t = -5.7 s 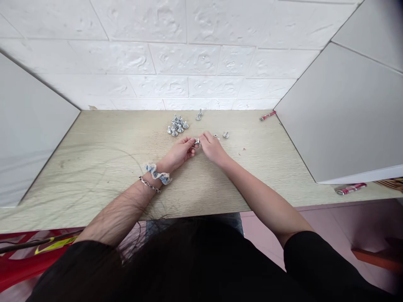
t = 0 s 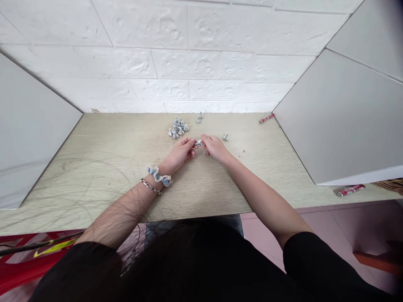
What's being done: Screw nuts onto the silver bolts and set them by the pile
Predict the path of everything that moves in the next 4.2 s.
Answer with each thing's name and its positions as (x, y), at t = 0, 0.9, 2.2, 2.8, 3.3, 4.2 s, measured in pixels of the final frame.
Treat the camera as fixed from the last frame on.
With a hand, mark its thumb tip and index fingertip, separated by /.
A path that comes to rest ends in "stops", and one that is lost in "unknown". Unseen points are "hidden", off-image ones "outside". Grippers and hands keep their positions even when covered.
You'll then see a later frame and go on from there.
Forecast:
right hand: (200, 135)/(204, 145) (197, 134)/(203, 151) (193, 140)/(198, 144) (198, 139)/(198, 140) (199, 129)/(207, 149) (195, 140)/(198, 146)

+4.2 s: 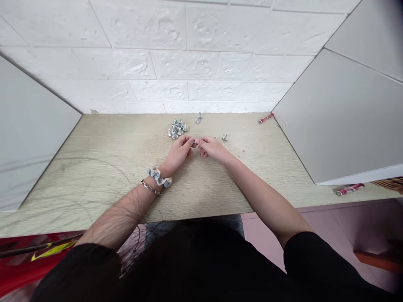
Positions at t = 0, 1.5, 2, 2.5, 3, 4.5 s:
left hand: (195, 138)/(193, 143) (197, 143)/(196, 142) (195, 144)/(198, 144) (195, 139)/(195, 146) (189, 137)/(191, 141) (190, 149)/(192, 152)
right hand: (195, 140)/(197, 146) (198, 136)/(200, 148) (196, 141)/(198, 145) (193, 145)/(194, 146) (198, 143)/(200, 145) (196, 150)/(192, 153)

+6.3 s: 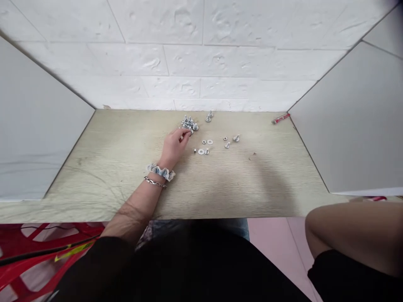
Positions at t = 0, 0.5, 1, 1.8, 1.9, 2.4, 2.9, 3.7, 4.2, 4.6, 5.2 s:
silver bolt with nut and washer: hidden hidden (195, 129) (206, 141) (205, 139) (204, 138) (202, 139) (200, 138) (201, 140) (203, 142) (203, 138)
left hand: (190, 134)/(192, 134) (186, 128)/(188, 126) (194, 132)/(196, 130) (205, 141)/(210, 137) (207, 141)/(210, 137) (205, 139)/(202, 146) (204, 134)/(200, 148) (198, 132)/(197, 145) (199, 132)/(199, 146) (204, 135)/(203, 150) (204, 132)/(204, 146)

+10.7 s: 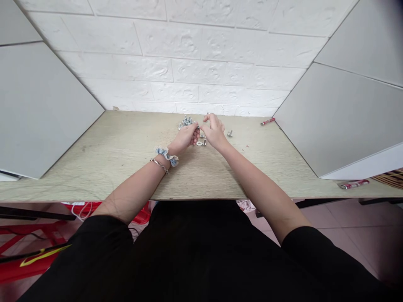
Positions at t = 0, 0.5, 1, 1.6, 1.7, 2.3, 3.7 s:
right hand: (202, 124)/(202, 124) (200, 124)/(200, 118) (200, 127)/(199, 129) (198, 129)/(199, 128) (198, 126)/(200, 128) (198, 121)/(201, 130) (197, 122)/(197, 132)

